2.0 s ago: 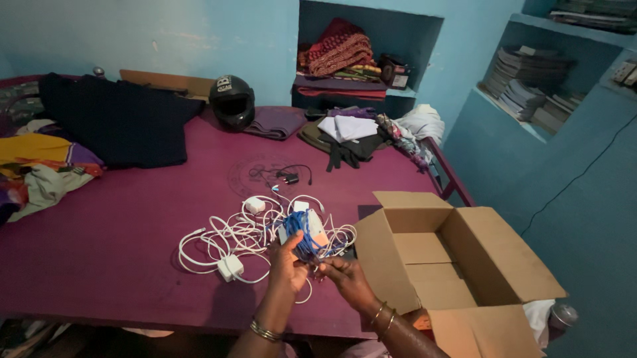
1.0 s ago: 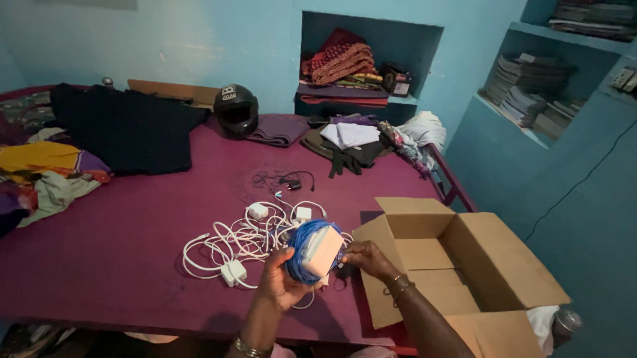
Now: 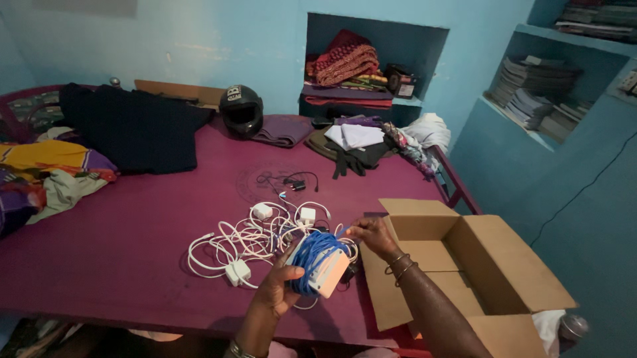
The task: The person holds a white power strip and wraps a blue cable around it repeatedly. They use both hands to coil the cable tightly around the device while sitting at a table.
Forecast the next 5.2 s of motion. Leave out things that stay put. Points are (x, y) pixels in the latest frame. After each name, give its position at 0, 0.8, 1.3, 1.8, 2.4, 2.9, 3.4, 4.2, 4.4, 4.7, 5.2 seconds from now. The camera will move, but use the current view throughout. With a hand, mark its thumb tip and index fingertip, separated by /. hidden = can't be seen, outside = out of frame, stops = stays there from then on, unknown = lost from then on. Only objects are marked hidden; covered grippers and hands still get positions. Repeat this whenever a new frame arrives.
white power strip with blue cable: (320, 265) (321, 263) (309, 255) (306, 258) (303, 248) (296, 255) (307, 244) (301, 235) (305, 237) (313, 236) (326, 225)
left hand: (301, 269)/(313, 240) (312, 279)/(309, 233) (311, 279)/(297, 232) (305, 281)/(295, 236) (312, 269)/(289, 235) (294, 279)/(279, 240) (314, 263)/(288, 233) (298, 239)/(287, 236) (296, 239)/(298, 234) (299, 236)/(308, 236) (308, 228)/(321, 224)
right hand: (348, 229)/(349, 232) (351, 214)/(357, 216) (345, 223)/(351, 229) (346, 227)/(352, 237) (331, 248)/(330, 257) (354, 233)/(350, 239) (341, 242)/(337, 250) (314, 278)/(308, 272) (318, 278)/(318, 281) (326, 275)/(323, 275) (335, 265)/(333, 264)

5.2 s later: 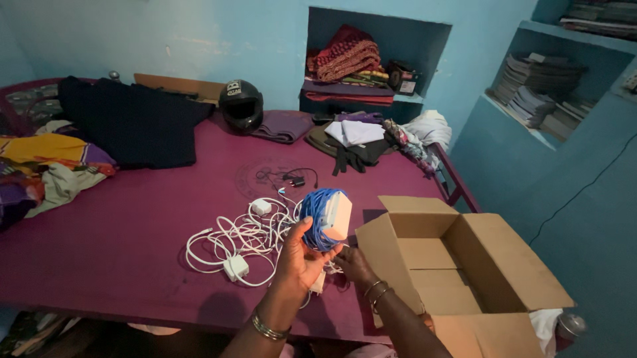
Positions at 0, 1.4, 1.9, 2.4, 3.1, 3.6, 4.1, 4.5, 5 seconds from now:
white power strip with blue cable: (324, 218) (308, 210) (306, 223) (304, 226) (307, 215) (346, 186) (308, 211) (268, 231) (272, 239)
cream charger with cable: (317, 282) (339, 264) (336, 277) (331, 280) (345, 244) (363, 232) (356, 256) (344, 274) (344, 274)
black power adapter: hidden (354, 259) hidden hidden (360, 235) (386, 226) (367, 245) (330, 266) (330, 266)
left hand: (306, 221)/(319, 216) (286, 218)/(300, 203) (290, 228)/(298, 217) (288, 231)/(297, 220) (287, 227)/(297, 208) (322, 199)/(331, 172) (293, 221)/(296, 200) (257, 238)/(256, 220) (261, 246)/(259, 229)
right hand: (333, 258)/(331, 257) (383, 194)/(381, 190) (358, 245)/(359, 246) (351, 255)/(355, 257) (387, 169)/(388, 169) (447, 133)/(442, 129) (368, 177)/(367, 176) (328, 222)/(326, 212) (374, 253)/(368, 239)

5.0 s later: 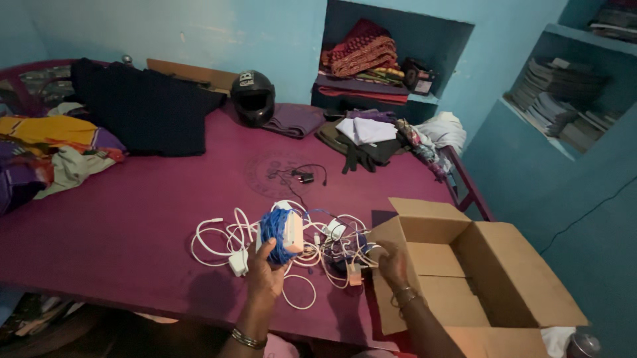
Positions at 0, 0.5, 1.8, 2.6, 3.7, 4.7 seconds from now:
white power strip with blue cable: (282, 235) (303, 253) (299, 261) (297, 259) (272, 240) (231, 235)
cream charger with cable: (354, 274) (352, 277) (338, 275) (334, 285) stops
left hand: (272, 242)/(270, 225) (298, 259)/(294, 245) (294, 266)/(290, 253) (289, 265)/(285, 256) (264, 250)/(259, 234) (221, 246)/(224, 234)
right hand: (384, 255)/(378, 241) (356, 278)/(356, 267) (340, 273)/(338, 258) (353, 226)/(352, 233) (380, 271)/(377, 274) (333, 290)/(331, 289)

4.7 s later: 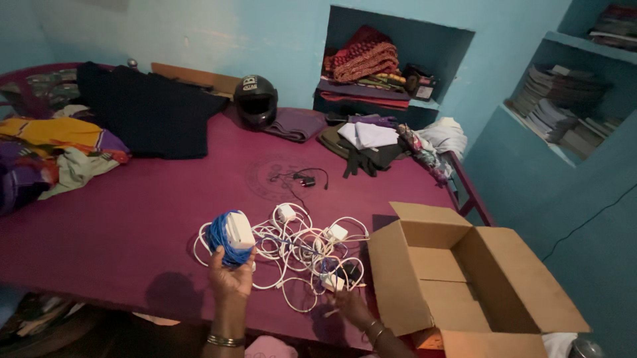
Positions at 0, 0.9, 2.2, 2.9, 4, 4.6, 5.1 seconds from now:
white power strip with blue cable: (232, 237) (246, 244) (297, 240) (323, 253) (311, 217) stops
left hand: (221, 247)/(225, 235) (237, 254)/(237, 240) (272, 245)/(291, 239) (325, 280)/(312, 233) (324, 228)/(290, 215) (312, 228)/(284, 224) (308, 219)/(297, 214)
right hand: (332, 292)/(331, 291) (378, 224)/(374, 229) (337, 273)/(341, 282) (350, 226)/(359, 228) (334, 243)/(332, 226) (337, 265)/(335, 254) (334, 277)/(336, 272)

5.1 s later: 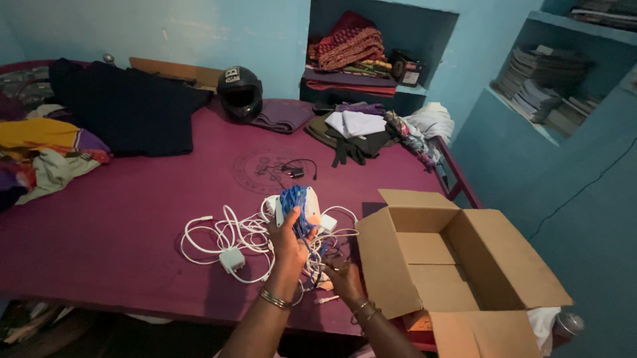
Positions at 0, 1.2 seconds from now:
white power strip with blue cable: (298, 210) (291, 189)
left hand: (296, 210)/(285, 206) (283, 190)/(283, 186)
right hand: (326, 266)/(327, 262) (317, 253)/(316, 248)

